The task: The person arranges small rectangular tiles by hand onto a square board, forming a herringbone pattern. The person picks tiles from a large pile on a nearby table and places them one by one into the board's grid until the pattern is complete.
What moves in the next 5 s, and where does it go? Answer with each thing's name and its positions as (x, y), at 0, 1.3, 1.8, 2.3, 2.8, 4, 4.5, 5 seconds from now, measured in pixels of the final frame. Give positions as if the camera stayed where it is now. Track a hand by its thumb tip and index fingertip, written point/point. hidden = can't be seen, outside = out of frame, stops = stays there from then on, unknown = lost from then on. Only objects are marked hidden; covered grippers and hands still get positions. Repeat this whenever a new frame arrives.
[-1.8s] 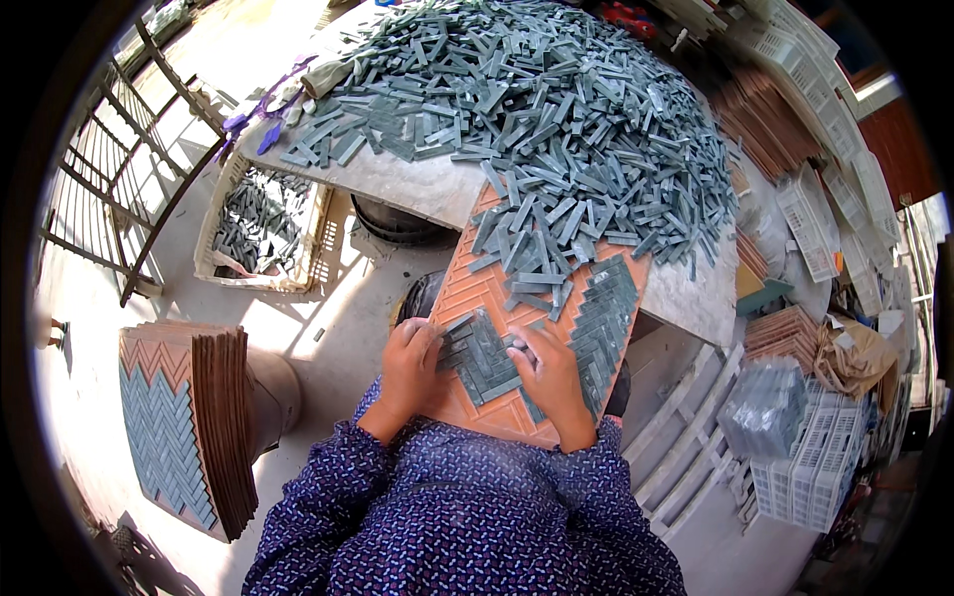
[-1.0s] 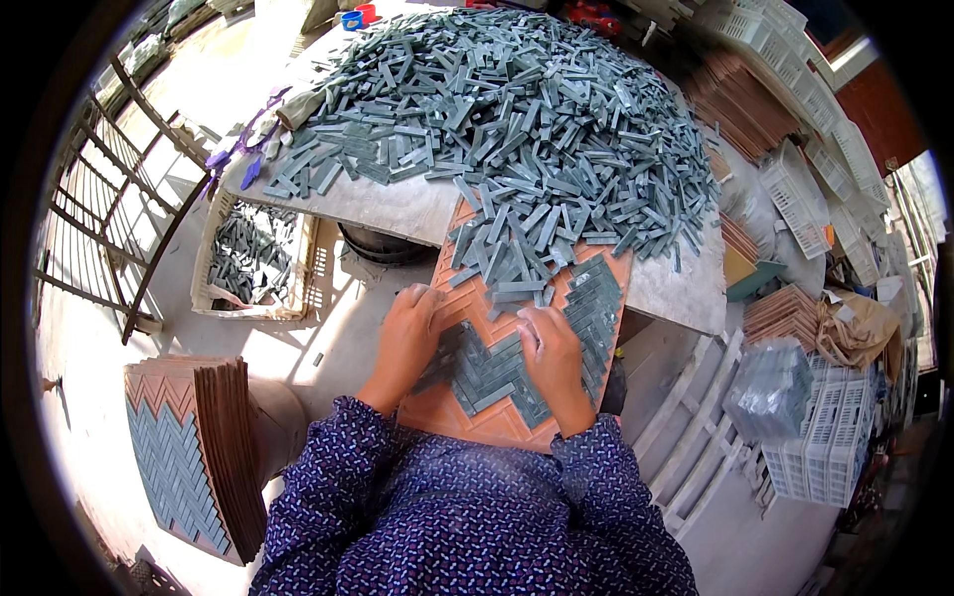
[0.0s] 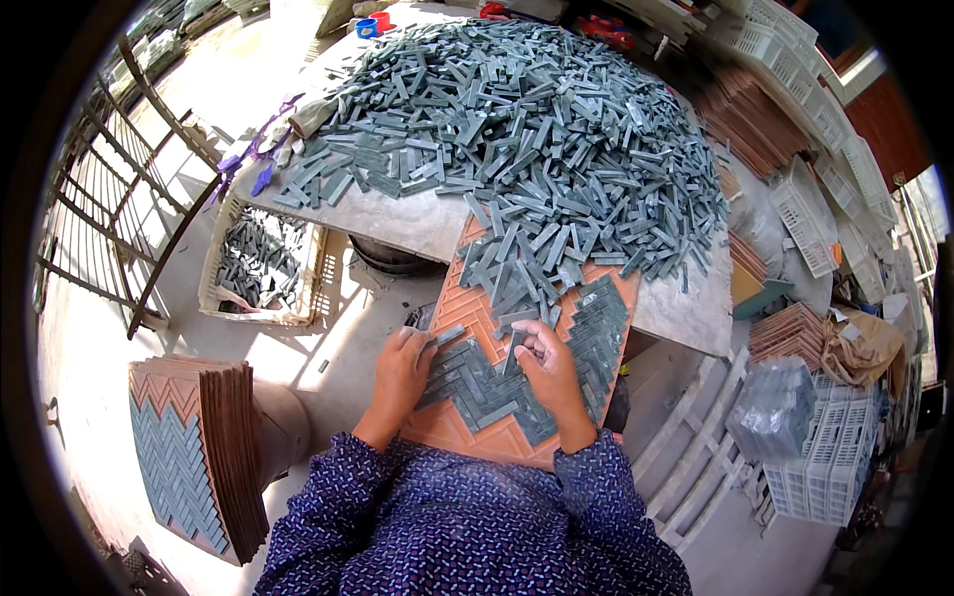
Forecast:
gray-green rectangular tile: hidden hidden hidden (554, 317) (562, 326) (542, 355) hidden hidden
left hand: (432, 350)/(430, 340) (439, 345)/(440, 339) (476, 341)/(478, 322) (482, 342)/(483, 323) (483, 353)/(486, 336) (508, 366)/(512, 351) (508, 366)/(515, 351) (504, 364)/(506, 350)
right hand: (516, 350)/(513, 327) (487, 339)/(482, 321) (526, 330)/(527, 304) (546, 318)/(550, 305) (573, 308)/(595, 282) (544, 333)/(538, 328) (533, 342)/(538, 333) (535, 365)/(542, 344)

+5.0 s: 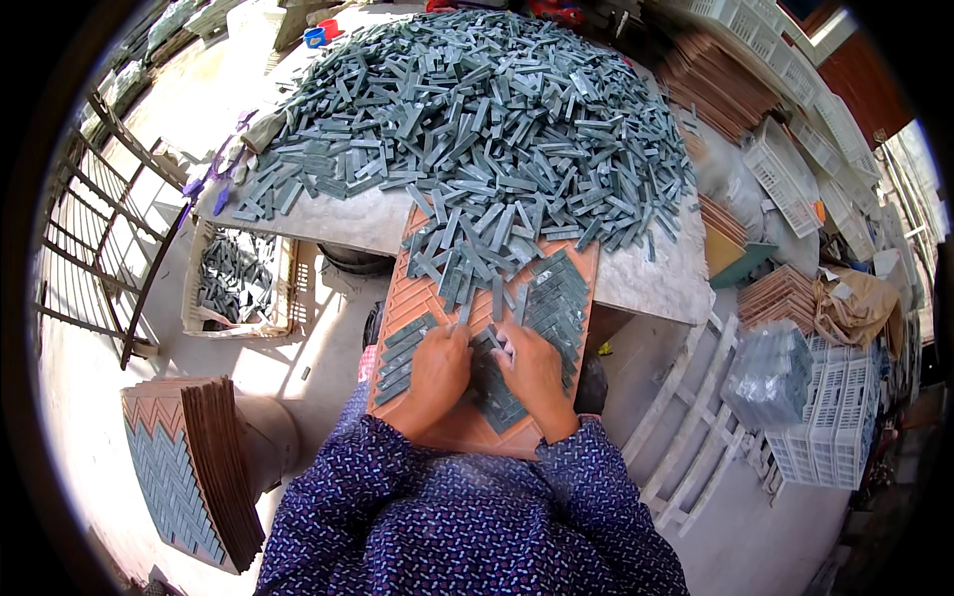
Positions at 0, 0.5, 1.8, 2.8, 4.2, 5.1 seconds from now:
gray-green rectangular tile: hidden hidden hidden (518, 307) (523, 300) (478, 326)
left hand: (465, 352)/(465, 337) (455, 355)/(457, 342) (456, 332)/(452, 318) (459, 339)/(456, 334) (446, 351)/(453, 331) (451, 351)/(442, 315)
right hand: (497, 350)/(501, 328) (497, 335)/(497, 322) (507, 328)/(504, 305) (523, 362)/(523, 348) (523, 315)/(532, 286) (491, 325)/(497, 321)

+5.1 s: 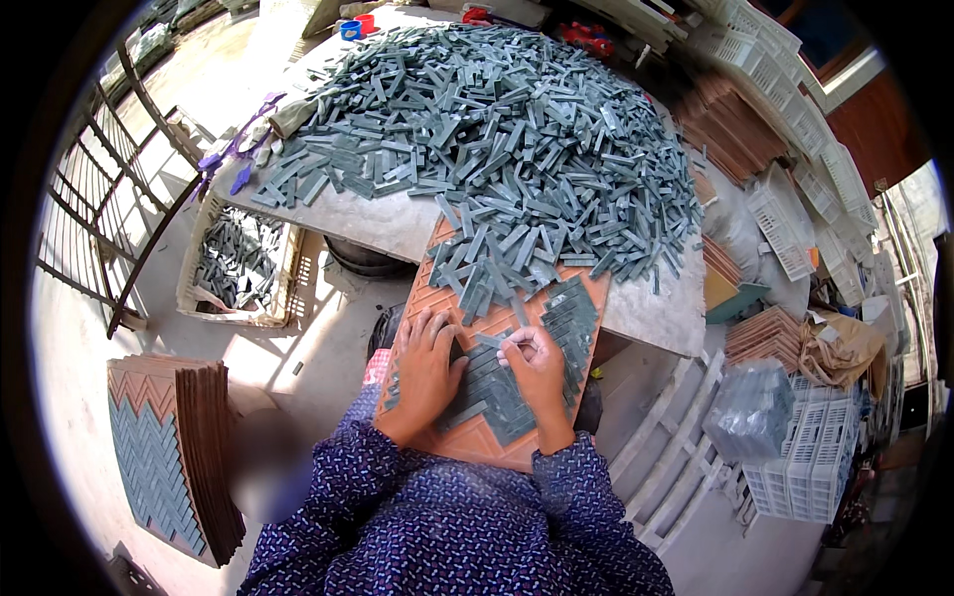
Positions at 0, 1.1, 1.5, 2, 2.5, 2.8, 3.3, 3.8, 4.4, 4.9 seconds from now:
left hand: (460, 363)/(456, 327) (426, 358)/(426, 342) (425, 348)/(425, 335) (453, 310)/(459, 280) (402, 337)/(397, 324) (413, 345)/(410, 334) (421, 344)/(410, 334) (409, 333)/(398, 318) (408, 355)/(404, 345) (408, 346)/(405, 330)
right hand: (503, 341)/(508, 338) (472, 348)/(475, 335) (476, 345)/(472, 334) (494, 389)/(495, 377) (479, 392)/(480, 385) (480, 390)/(481, 382) (483, 393)/(483, 385) (477, 391)/(478, 386) (502, 408)/(506, 399) (509, 405)/(508, 399)

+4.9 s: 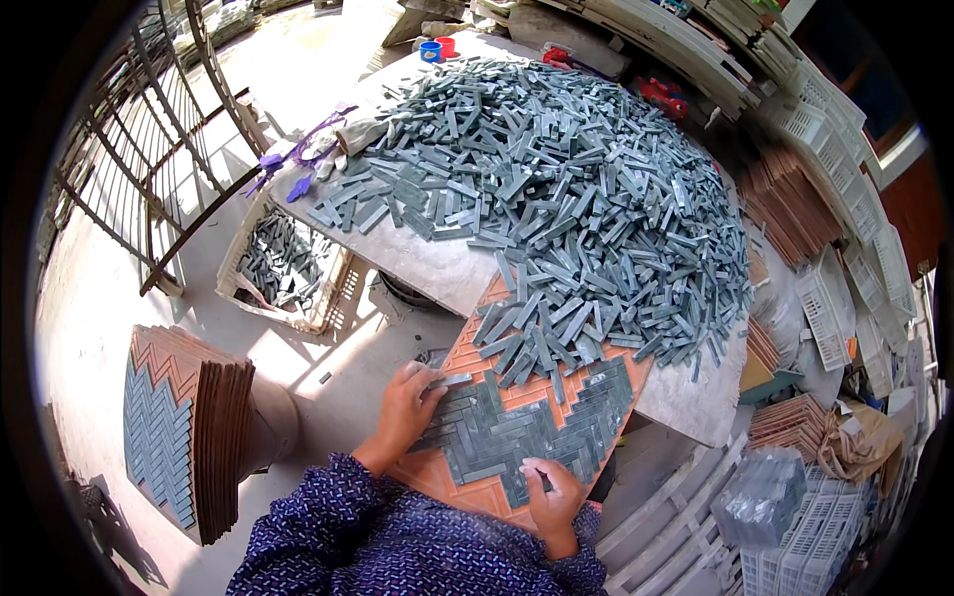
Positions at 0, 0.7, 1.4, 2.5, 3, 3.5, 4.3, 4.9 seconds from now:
gray-green rectangular tile: hidden hidden hidden hidden hidden (539, 394) (509, 395) hidden
left hand: (440, 390)/(441, 374) (460, 393)/(463, 384) (442, 388)/(444, 376) (448, 372)/(449, 361) (467, 395)/(466, 385) (508, 368)/(498, 350) (455, 374)/(449, 362) (471, 368)/(470, 347)
right hand: (527, 468)/(528, 462) (520, 428)/(519, 419) (495, 370)/(489, 353) (509, 382)/(523, 361) (540, 391)/(548, 373) (539, 398)/(546, 381) (503, 395)/(510, 383) (533, 371)/(555, 342)

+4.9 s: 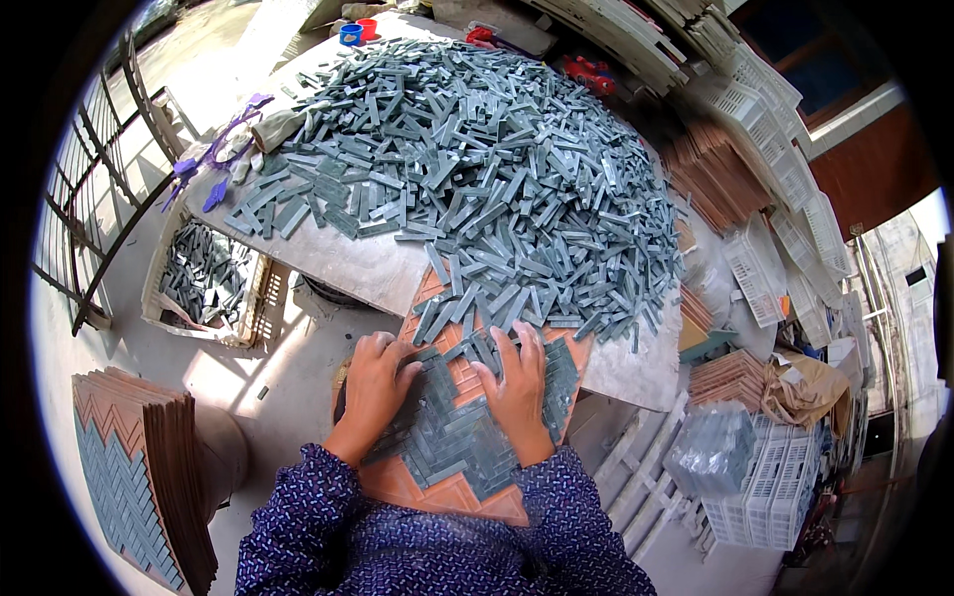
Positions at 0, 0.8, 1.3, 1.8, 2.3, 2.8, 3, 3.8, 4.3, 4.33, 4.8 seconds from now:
gray-green rectangular tile: hidden hidden hidden (442, 304) (419, 360) (411, 360) (407, 350) (425, 343) hidden hidden hidden
left hand: (414, 368)/(409, 348) (493, 274)/(501, 226) (440, 338)/(443, 313) (435, 325)/(433, 305) (409, 372)/(406, 355) (403, 371)/(398, 356) (399, 361)/(394, 348) (414, 353)/(409, 343) (436, 376)/(438, 358) (444, 386)/(449, 365) (440, 401)/(454, 372)
right hand: (477, 364)/(497, 332) (525, 269)/(538, 230) (495, 366)/(511, 349) (502, 349)/(512, 334) (470, 373)/(476, 356) (467, 377)/(467, 361) (469, 373)/(469, 357) (481, 362)/(489, 349) (478, 378)/(486, 366) (480, 378)/(487, 366) (470, 366)/(477, 356)

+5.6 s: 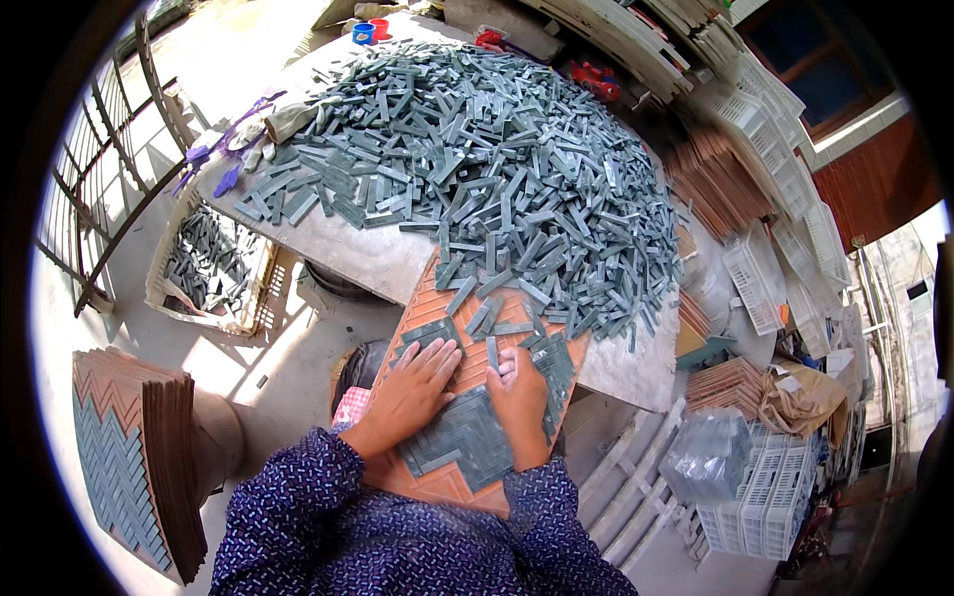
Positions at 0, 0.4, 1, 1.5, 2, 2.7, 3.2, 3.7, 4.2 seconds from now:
gray-green rectangular tile: (492, 353) (472, 385) (475, 382) hidden hidden hidden hidden hidden hidden
gray-green rectangular tile: (513, 328) (513, 328) (513, 328) (513, 328) (513, 328) (513, 328) (513, 328) (502, 327) (498, 350)
left hand: (448, 397)/(457, 351) (430, 394)/(440, 352) (450, 432)/(456, 380) (391, 445)/(390, 393) (409, 457)/(402, 396) (456, 434)/(457, 378) (455, 432)/(458, 379) (466, 431)/(464, 375) (457, 380)/(463, 372)
right hand: (485, 370)/(501, 358) (490, 384)/(485, 373) (487, 373)/(488, 360) (482, 382)/(486, 370) (493, 373)/(495, 362) (480, 370)/(478, 356) (477, 367)/(477, 355) (508, 332)/(511, 316) (503, 355)/(503, 341)

